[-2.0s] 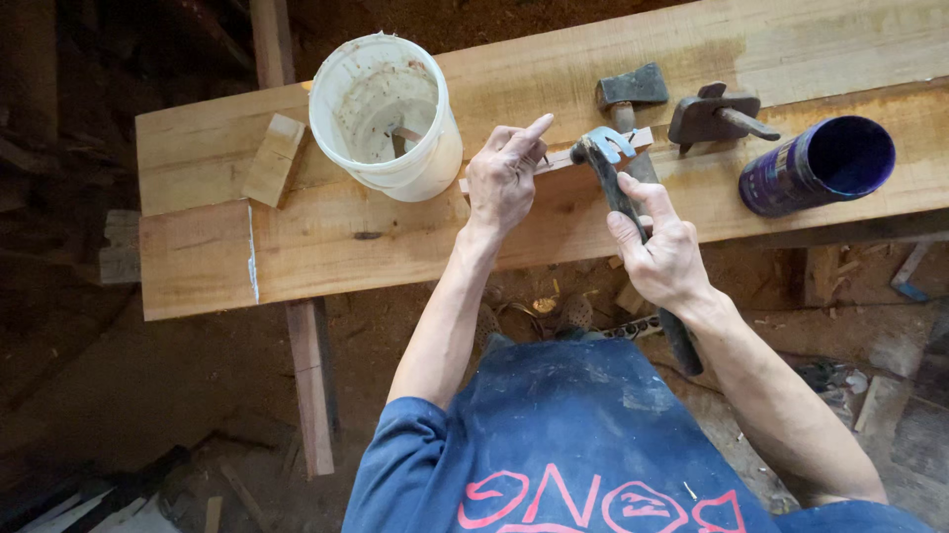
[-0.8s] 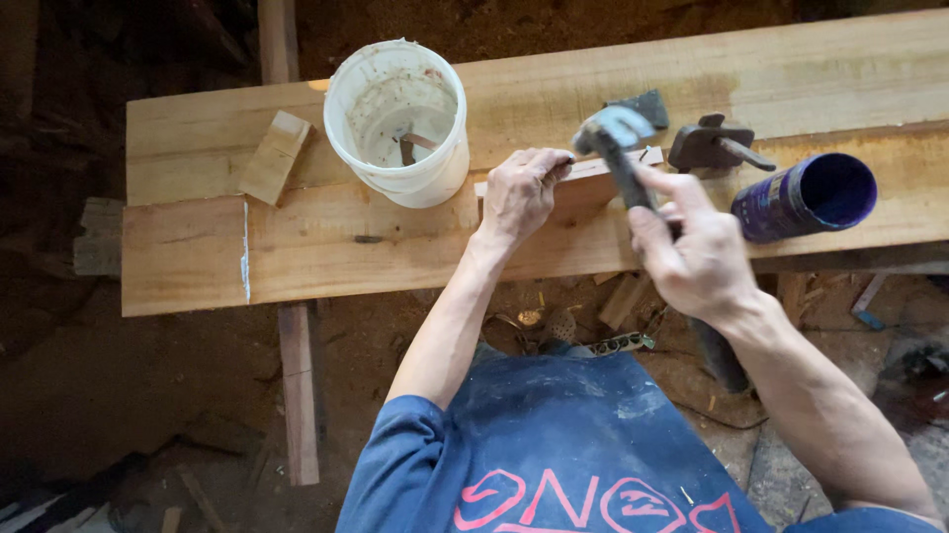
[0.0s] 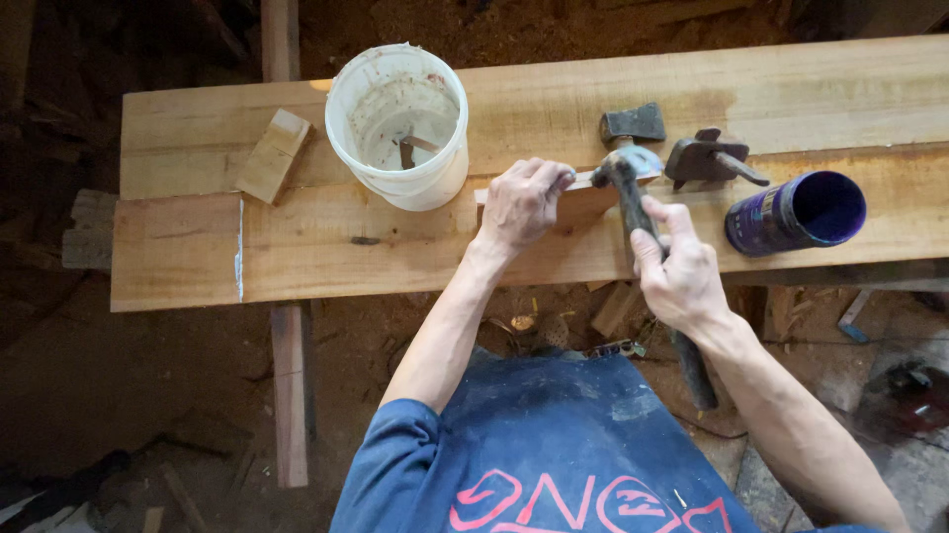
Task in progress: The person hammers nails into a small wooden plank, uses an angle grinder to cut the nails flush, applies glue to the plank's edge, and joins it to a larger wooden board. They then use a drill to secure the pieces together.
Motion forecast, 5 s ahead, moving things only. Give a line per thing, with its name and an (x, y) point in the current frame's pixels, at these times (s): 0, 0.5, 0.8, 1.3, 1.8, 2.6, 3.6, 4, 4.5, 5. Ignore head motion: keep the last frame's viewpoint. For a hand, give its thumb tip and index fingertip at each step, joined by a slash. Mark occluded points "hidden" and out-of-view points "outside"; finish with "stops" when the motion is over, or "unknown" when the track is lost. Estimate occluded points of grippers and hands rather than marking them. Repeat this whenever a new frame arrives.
claw hammer with dark handle: (652, 255) (648, 259) (649, 262) (656, 248) (668, 242) (678, 240) (744, 170) (641, 249) (667, 253) (726, 218)
left hand: (571, 176)/(567, 173) (559, 177)/(563, 170) (567, 177)/(565, 169) (567, 179)/(568, 170) (569, 179)/(563, 179) (574, 182)/(562, 185) (535, 198)/(530, 187) (541, 188)/(527, 184) (541, 204)/(530, 186) (550, 206)/(532, 183)
right hand: (635, 235)/(644, 203) (633, 239)/(645, 207) (632, 239)/(643, 206) (631, 232)/(643, 191) (654, 231)/(665, 193) (671, 221)/(678, 193) (711, 197)/(727, 163) (645, 234)/(657, 206) (663, 232)/(674, 212) (723, 221)/(746, 182)

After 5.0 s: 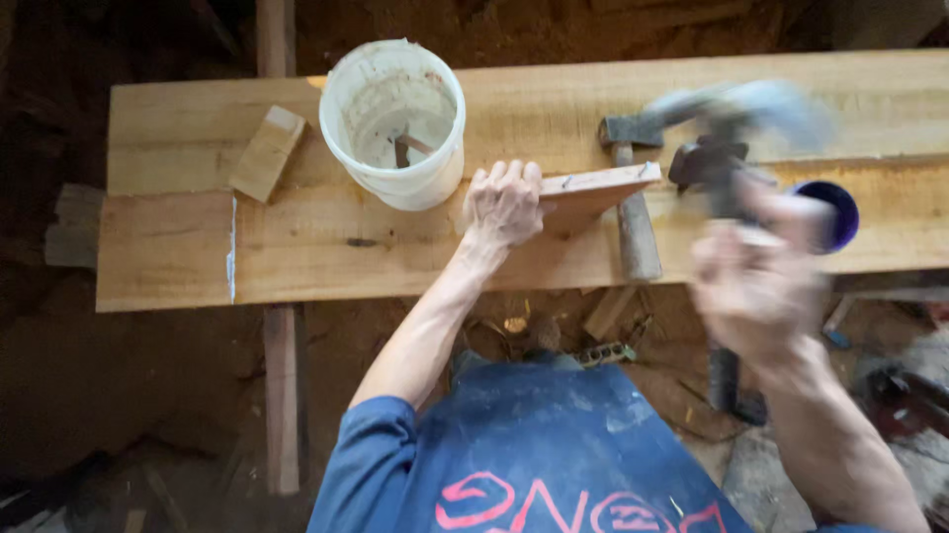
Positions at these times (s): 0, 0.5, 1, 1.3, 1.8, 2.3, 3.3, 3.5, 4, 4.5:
claw hammer with dark handle: (727, 230) (651, 242) (621, 252) (722, 203) (705, 234) (700, 243) (746, 237) (743, 237) (670, 234) (666, 247)
small square reddish wooden plank: (566, 201) (569, 196) (562, 190) (563, 192) (567, 190) (569, 192) (574, 193) (572, 195) (537, 240) (531, 240)
small metal nail: (566, 182) (564, 175) (560, 170) (560, 169) (557, 172) (554, 170) (556, 179) (543, 172) hidden hidden
left hand: (548, 212)/(531, 188) (547, 202)/(528, 183) (543, 201)/(524, 181) (541, 199)/(524, 179) (540, 194)/(522, 177) (543, 198)/(521, 181) (555, 198)/(535, 180) (558, 205)/(521, 188) (513, 231)/(492, 204) (415, 234)/(407, 230)
right hand: (724, 233)/(748, 195) (646, 260)/(671, 228) (612, 257)/(631, 229) (727, 216)/(751, 179) (699, 237)/(723, 205) (697, 235)/(710, 196) (732, 211)/(753, 188) (739, 220)/(766, 199) (653, 246)/(661, 237) (447, 164)/(459, 170)

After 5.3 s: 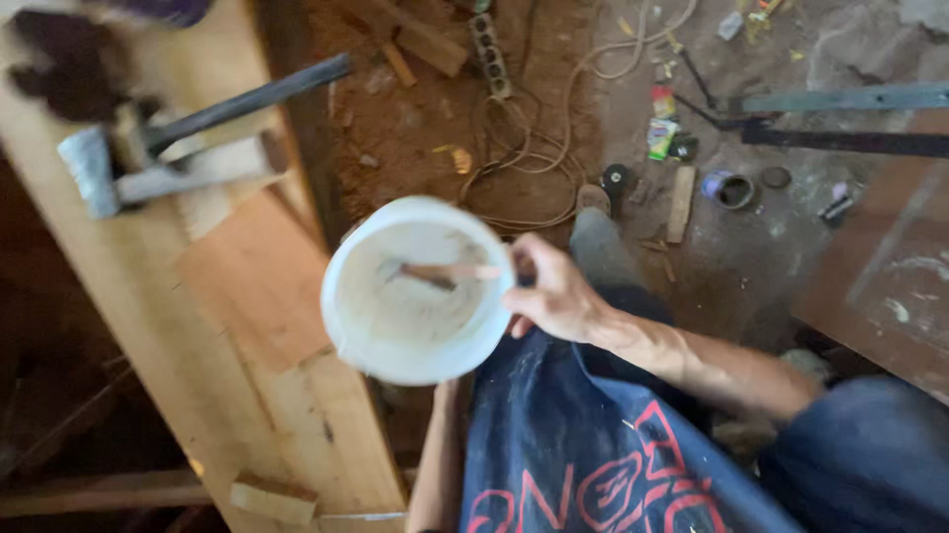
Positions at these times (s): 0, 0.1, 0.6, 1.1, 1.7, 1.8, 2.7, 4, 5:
white plastic bucket: (420, 290) (507, 228) (731, 151) (631, 118) (598, 101) (598, 101) (598, 101) hidden hidden
teal angle grinder: (614, 188) (614, 188) (614, 188) (614, 188) (614, 188) (614, 188) (614, 188) (666, 238) (327, 219)
left hand: (464, 308)/(452, 295) (479, 294)/(467, 283) (584, 244)/(574, 241) (559, 219)/(553, 220) (548, 219)/(553, 243) (543, 218)/(548, 244) (627, 261)/(612, 245) (746, 320)/(681, 274) (432, 334)/(395, 287)
right hand: (500, 292)/(501, 268) (573, 255)/(578, 236) (741, 178)/(762, 179) (644, 136)/(644, 137) (620, 179)/(624, 175) (659, 225)/(655, 230) (654, 229)/(651, 224) (718, 284)/(674, 278) (316, 294)/(289, 277)

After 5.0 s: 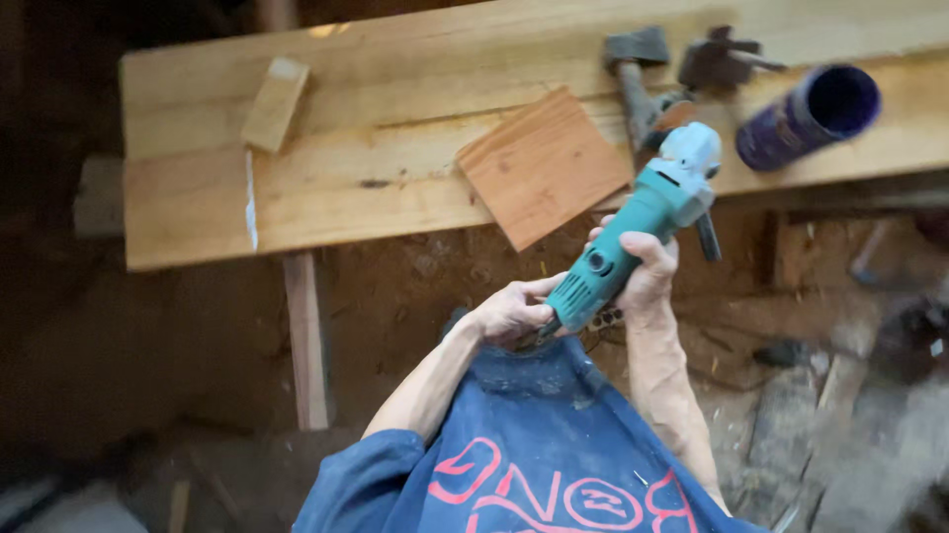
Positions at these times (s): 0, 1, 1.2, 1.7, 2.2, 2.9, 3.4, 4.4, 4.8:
small square reddish wooden plank: (543, 167) (557, 175) (551, 172) (519, 133) (498, 114) (489, 117) (492, 115) (497, 109) (497, 109)
teal angle grinder: (635, 230) (619, 226) (625, 227) (661, 252) (591, 239) (534, 218) (523, 217) stops
small metal nail: hidden (505, 127) (500, 130) (509, 85) (490, 98) (495, 105) hidden hidden hidden
left hand: (555, 314)/(576, 277) (532, 211)/(489, 142) (530, 214)/(473, 171) (496, 202)/(471, 203) (457, 158)/(439, 135) stops
right hand: (632, 238)/(623, 208) (599, 218)/(605, 206) (605, 226)/(611, 213) (644, 256)/(648, 232) (555, 249)/(575, 216) (496, 231)/(518, 199) (486, 230)/(504, 199) stops

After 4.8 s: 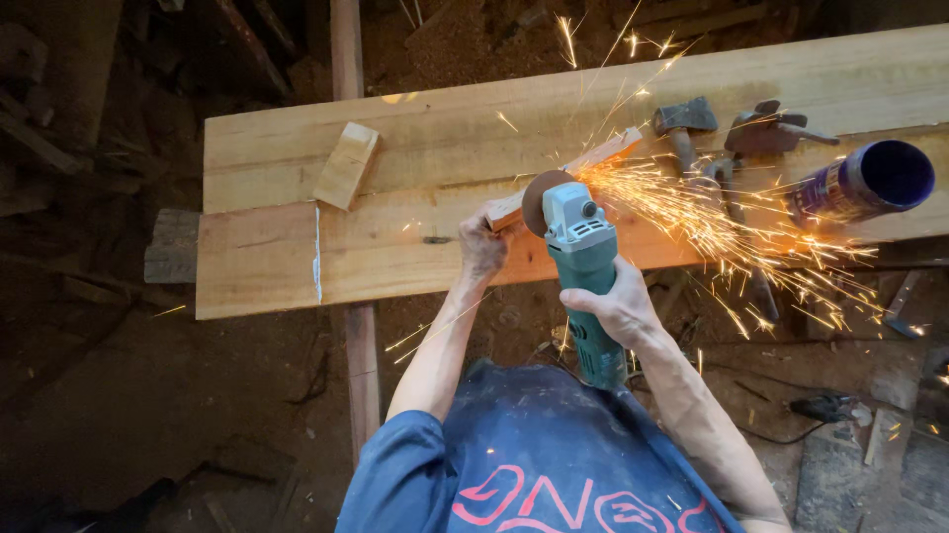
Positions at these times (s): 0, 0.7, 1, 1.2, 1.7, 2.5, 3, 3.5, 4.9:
small square reddish wooden plank: (564, 176) (568, 178) (582, 188) (584, 187) (560, 193) (531, 206) (528, 212) (550, 201) (536, 224)
teal angle grinder: (583, 274) (581, 271) (583, 272) (588, 279) (599, 276) (597, 269) (595, 268) (642, 301) (619, 278)
left hand: (524, 220)/(513, 200) (516, 225)/(515, 204) (525, 227)/(519, 211) (525, 224)/(521, 208) (527, 225)/(520, 207) (526, 223)/(518, 204) (518, 224)/(520, 208) (503, 195)/(492, 191) (487, 185)/(484, 211)
right hand: (567, 297)/(575, 262) (564, 298)/(573, 262) (564, 300)/(576, 267) (572, 304)/(580, 272) (575, 295)/(596, 261) (572, 287)/(593, 255) (570, 288)/(590, 253) (617, 308)/(636, 285) (594, 295)/(614, 267)

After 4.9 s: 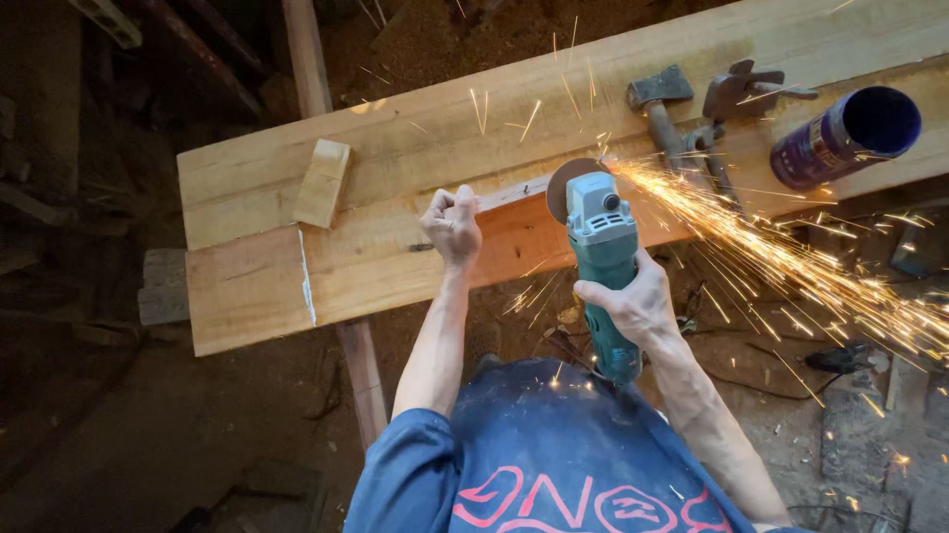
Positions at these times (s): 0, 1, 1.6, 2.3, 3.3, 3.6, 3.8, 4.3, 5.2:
small square reddish wooden plank: (519, 219) (538, 201) (533, 203) (517, 239) stops
teal angle grinder: (605, 266) (639, 261) (633, 264) (715, 322) (775, 471) (735, 414) (686, 360) (617, 311) (677, 313)
left hand: (462, 188)/(463, 214) (463, 185)/(464, 212) (458, 183)/(461, 209) (569, 248)/(565, 240) (653, 456)/(667, 452) (673, 445)/(664, 432) (641, 395)/(628, 365) (592, 338)/(580, 312) (619, 365)/(617, 356)
right hand: (581, 288)/(599, 256) (614, 275)/(634, 250) (606, 279)/(630, 252) (711, 327)/(708, 307) (753, 466)/(737, 454) (708, 417)/(689, 401) (652, 386)/(641, 383) (573, 379)/(573, 378) (644, 373)/(642, 367)

